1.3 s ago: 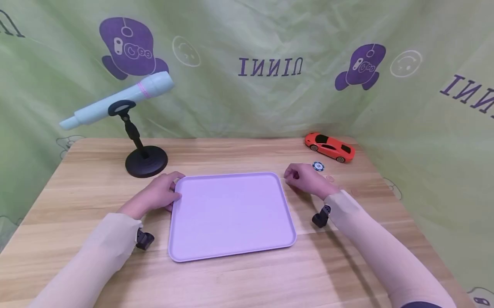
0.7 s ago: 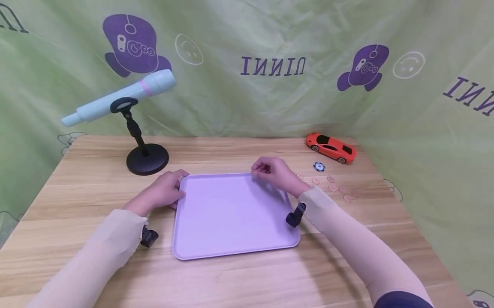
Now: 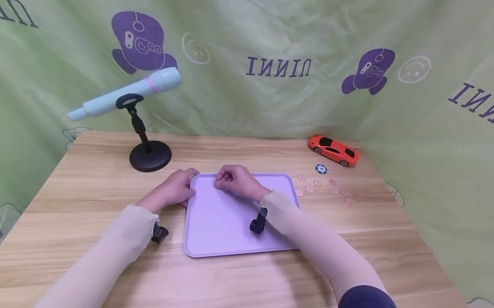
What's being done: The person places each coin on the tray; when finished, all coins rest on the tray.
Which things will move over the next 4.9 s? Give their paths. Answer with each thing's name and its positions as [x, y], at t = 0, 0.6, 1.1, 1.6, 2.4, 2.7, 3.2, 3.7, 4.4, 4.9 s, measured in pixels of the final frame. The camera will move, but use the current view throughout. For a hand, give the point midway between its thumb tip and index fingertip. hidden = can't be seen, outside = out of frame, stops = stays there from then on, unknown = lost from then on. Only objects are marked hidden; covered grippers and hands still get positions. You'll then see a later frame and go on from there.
small copper-pink coin: [218, 184] [206, 186] stops
right hand: [215, 185] [205, 185] [206, 185] [209, 183] [271, 179] [295, 187] [297, 193] stops

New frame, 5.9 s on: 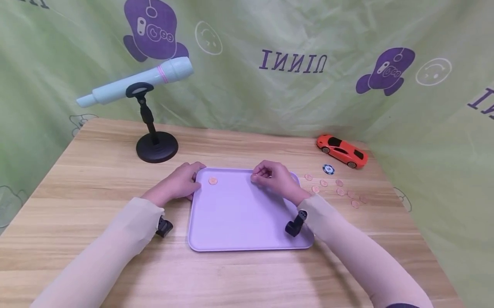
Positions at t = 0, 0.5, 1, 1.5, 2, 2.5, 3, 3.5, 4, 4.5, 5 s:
small copper-pink coin: [254, 179] [234, 180] stops
right hand: [253, 178] [233, 180] [231, 179] [232, 179] [240, 179] [278, 178] [310, 186] [313, 189] [314, 188] [314, 189] [314, 193]

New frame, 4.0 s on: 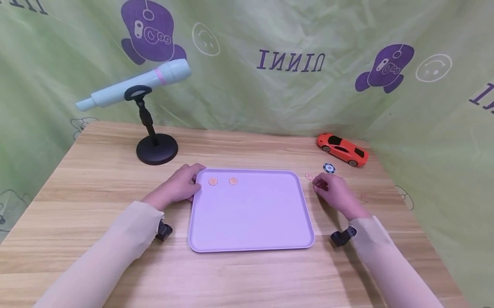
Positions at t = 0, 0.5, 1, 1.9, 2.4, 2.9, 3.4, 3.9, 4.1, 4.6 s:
small copper-pink coin: [316, 188] [317, 189] [315, 190] [273, 177] [252, 181] stops
right hand: [315, 187] [315, 189] [315, 192] [274, 176] [253, 182] [250, 181] [250, 181] [251, 180] [252, 180] [280, 179]

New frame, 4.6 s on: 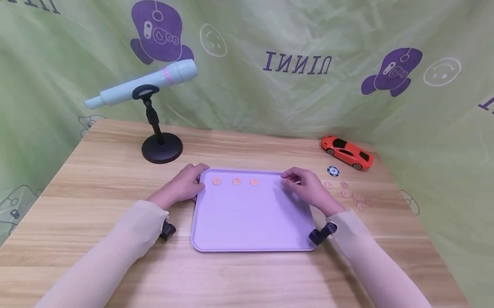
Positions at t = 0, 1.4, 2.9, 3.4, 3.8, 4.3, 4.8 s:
small copper-pink coin: [361, 206] [360, 207] [362, 208] [358, 208] [336, 196] [298, 187] [275, 184]
right hand: [284, 181] [362, 212] [364, 211] [358, 206] [336, 196] [298, 188] [276, 183]

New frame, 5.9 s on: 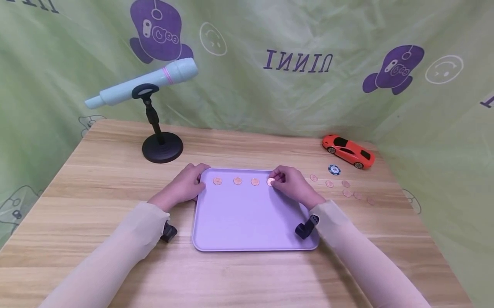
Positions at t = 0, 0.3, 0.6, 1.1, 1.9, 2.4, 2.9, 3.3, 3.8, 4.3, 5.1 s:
small copper-pink coin: [370, 201] [370, 201] [370, 201] [370, 201] [370, 201] [370, 201] [370, 200] [370, 200] [371, 201] [372, 202] [354, 185]
right hand: [271, 182] [271, 183] [271, 182] [274, 181] [341, 187] [368, 203] [368, 204] [370, 203] [372, 202] [374, 203] [353, 184]

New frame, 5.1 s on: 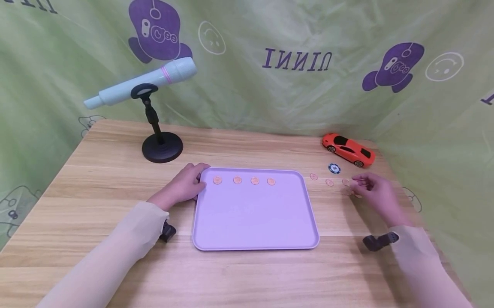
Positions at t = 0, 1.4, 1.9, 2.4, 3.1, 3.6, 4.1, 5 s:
small copper-pink coin: [354, 184] [289, 181] stops
right hand: [353, 183] [288, 181] [288, 183] [292, 181] [338, 186] [358, 197] stops

